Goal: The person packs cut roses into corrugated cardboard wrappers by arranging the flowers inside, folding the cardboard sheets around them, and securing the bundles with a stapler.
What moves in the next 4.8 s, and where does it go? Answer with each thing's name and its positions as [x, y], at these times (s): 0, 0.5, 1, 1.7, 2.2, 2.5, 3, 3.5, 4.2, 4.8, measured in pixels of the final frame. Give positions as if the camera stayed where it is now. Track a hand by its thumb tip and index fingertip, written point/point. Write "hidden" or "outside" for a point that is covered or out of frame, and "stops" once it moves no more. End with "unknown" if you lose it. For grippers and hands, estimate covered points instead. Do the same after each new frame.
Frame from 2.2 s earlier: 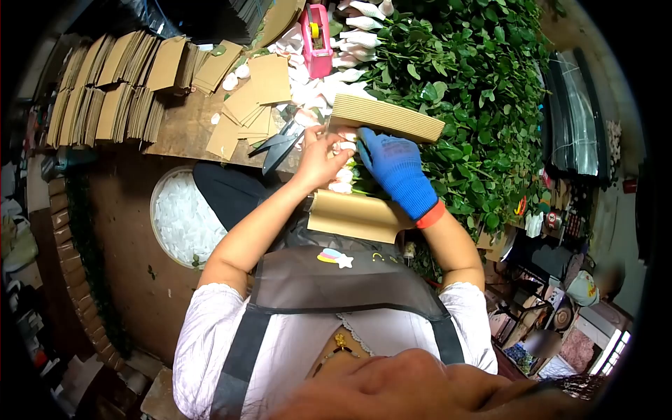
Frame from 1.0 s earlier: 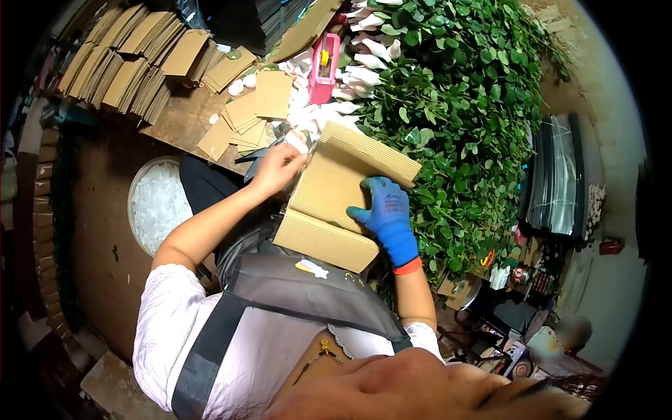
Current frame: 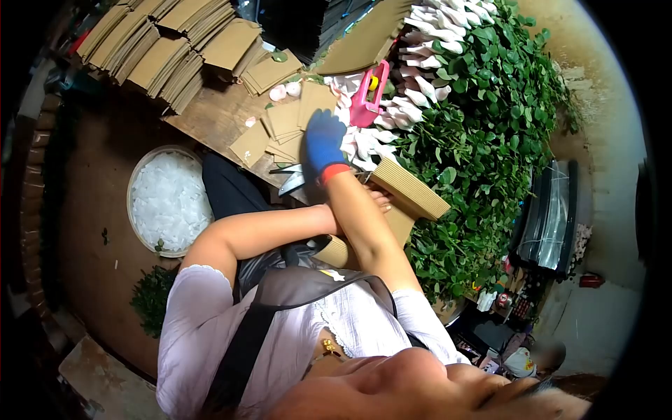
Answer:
corrugated cardboard wrapper: [394, 215] [381, 231] [384, 217] stops
small brown cardboard card: [316, 104] [395, 216] [375, 219] [443, 242] stops
long-stemmed pink rose: hidden hidden hidden hidden [453, 179] [480, 183] [411, 247] [431, 258] [416, 267] [416, 267]
long-stemmed pink rose: hidden hidden hidden hidden hidden hidden hidden [467, 184] [439, 260] [424, 260]
white foam bud sleeve: hidden hidden hidden hidden [389, 126] [413, 137] [358, 198] [364, 228] [357, 236] [357, 236]
left hand: [369, 226]/[387, 205] [363, 232]/[390, 205] [366, 222]/[378, 209] [363, 230]/[369, 222] [363, 229]/[369, 223] [362, 228]/[367, 223] [361, 244]/[378, 185] [365, 236]/[371, 224] [365, 226]/[377, 220] [358, 246]/[369, 238]
right hand: [314, 123]/[318, 113] [410, 226]/[405, 211] [382, 222]/[380, 231] [472, 162]/[477, 154] [465, 181]/[463, 173] [492, 188]/[498, 175] [437, 263]/[435, 252] [469, 175]/[472, 173] [454, 278]/[450, 265] [451, 175]/[453, 169]

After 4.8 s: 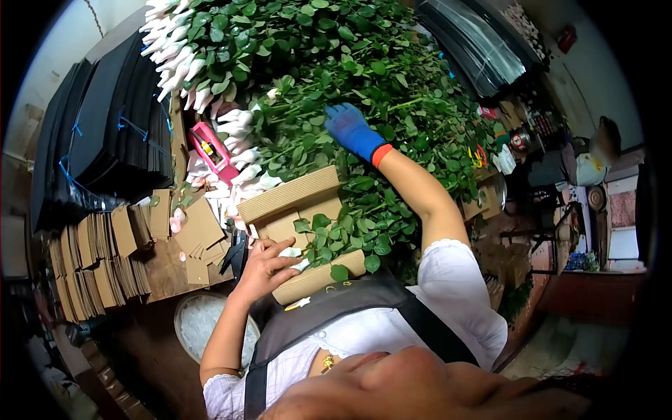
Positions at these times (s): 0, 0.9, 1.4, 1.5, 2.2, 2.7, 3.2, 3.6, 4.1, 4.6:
long-stemmed pink rose: [338, 124] [382, 205] [365, 208] stops
long-stemmed pink rose: hidden hidden [382, 117] [367, 121] [360, 200] stops
rose with partly exposed bud: [334, 77] [334, 77] [334, 77] [334, 77] [334, 77] [334, 77] [334, 77] [334, 77] [338, 90] [336, 84]
white foam bud sleeve: hidden hidden [270, 133] [225, 131] hidden hidden hidden hidden hidden hidden
left hand: [296, 275]/[298, 261] [291, 261]/[286, 238] [287, 248]/[286, 238] [288, 245]/[285, 239] [287, 244]/[278, 224] stops
right hand: [334, 123]/[329, 118] [397, 211]/[377, 200] [407, 127]/[406, 113] [414, 134]/[408, 118] [381, 141]/[374, 121] [370, 184]/[366, 173] [344, 114]/[338, 102] [345, 168]/[348, 159] [333, 115]/[328, 111] [333, 106]/[319, 101]

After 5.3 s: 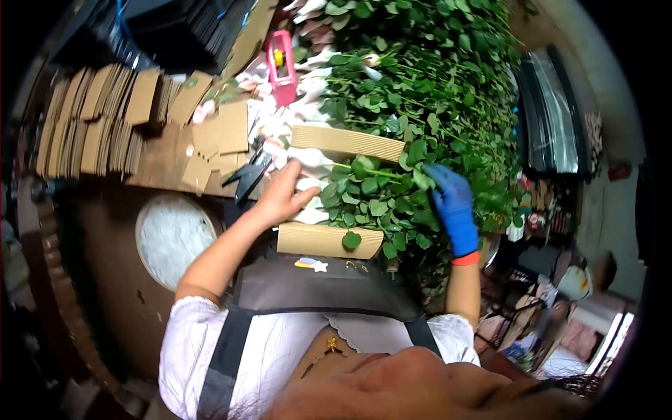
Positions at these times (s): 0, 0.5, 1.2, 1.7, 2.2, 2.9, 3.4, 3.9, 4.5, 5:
long-stemmed pink rose: [391, 207] [391, 207] [391, 207] [391, 207] [391, 207] [382, 200] [378, 200] [378, 200] [379, 210] [385, 209]
long-stemmed pink rose: [394, 194] [394, 194] [394, 194] [394, 194] [386, 182] [359, 193] [359, 193] [359, 193] [359, 193] [369, 194]
long-stemmed pink rose: [395, 185] [395, 185] [390, 175] [387, 176] [362, 181] stops
long-stemmed pink rose: [399, 176] [394, 173] [392, 166] [386, 173] stops
white foam bud sleeve: [309, 157] [317, 160] [279, 164] hidden hidden hidden hidden hidden hidden hidden
white foam bud sleeve: hidden [310, 174] [305, 170] [242, 168] hidden hidden hidden hidden hidden hidden
white foam bud sleeve: [309, 185] [309, 185] [309, 185] [309, 185] [290, 179] hidden hidden hidden hidden hidden
white foam bud sleeve: [312, 202] [312, 202] [312, 202] [312, 202] [312, 202] [267, 182] hidden hidden hidden hidden
left hand: [315, 192]/[303, 173] [317, 186]/[303, 165] [290, 173]/[281, 178] [241, 161]/[239, 173] [265, 173]/[267, 185] [255, 183]/[257, 188] [294, 213]/[286, 212] [246, 209]/[223, 187] [309, 222]/[299, 170] [314, 207]/[303, 172]
right hand: [437, 188]/[427, 166] [339, 173]/[349, 165] [337, 176]/[350, 167] [337, 182]/[350, 168] [334, 187]/[348, 166] [327, 204]/[335, 195] [324, 219]/[335, 212] [333, 215]/[334, 212] [325, 207]/[331, 198] [327, 189]/[334, 182]

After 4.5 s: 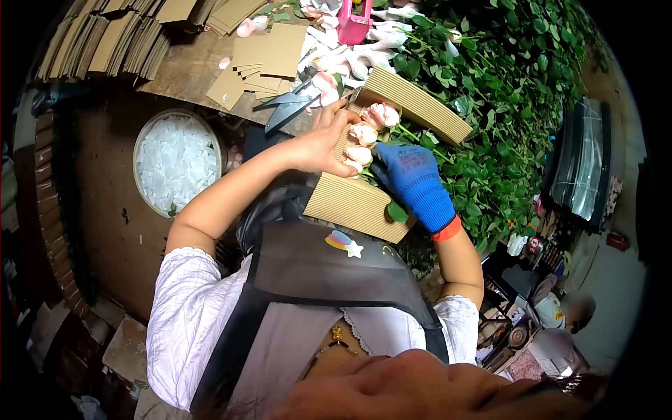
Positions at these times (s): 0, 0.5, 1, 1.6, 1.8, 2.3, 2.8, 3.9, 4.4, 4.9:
corrugated cardboard wrapper: [385, 161] [385, 161] [385, 161] [385, 161] [385, 161] [385, 161] [385, 161] [389, 172] [393, 151] [389, 146]
small brown cardboard card: [282, 49] [282, 49] [282, 49] [282, 49] [282, 49] [282, 49] [286, 55] [377, 152] [388, 119] [388, 119]
left hand: [352, 175]/[354, 115] [361, 161]/[359, 119] [367, 149]/[364, 129] [373, 133]/[368, 118] [372, 134]/[367, 117] [332, 101]/[323, 77] [314, 90]/[309, 56] [360, 172]/[392, 117] [378, 125]/[375, 116] [346, 178]/[383, 155]
right hand: [374, 164]/[383, 157] [380, 146]/[389, 140] [387, 142]/[400, 134] [397, 144]/[397, 127] [395, 143]/[393, 117] [416, 158]/[421, 132] [412, 175]/[415, 147] [389, 236]/[398, 206] [400, 143]/[407, 136] [423, 100]/[429, 83]

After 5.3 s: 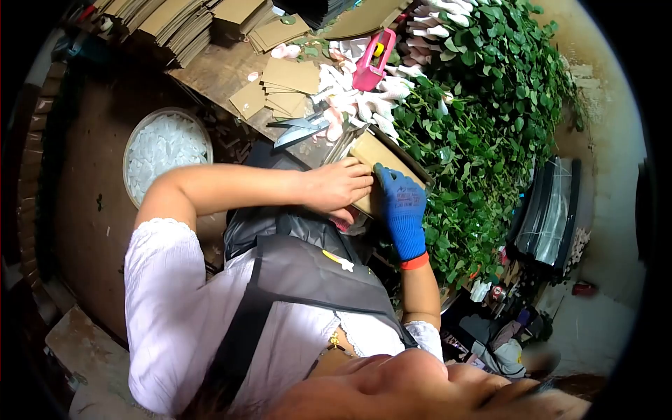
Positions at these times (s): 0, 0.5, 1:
left hand: [348, 214]/[369, 188] [349, 166]/[340, 169] [293, 148]/[292, 125]

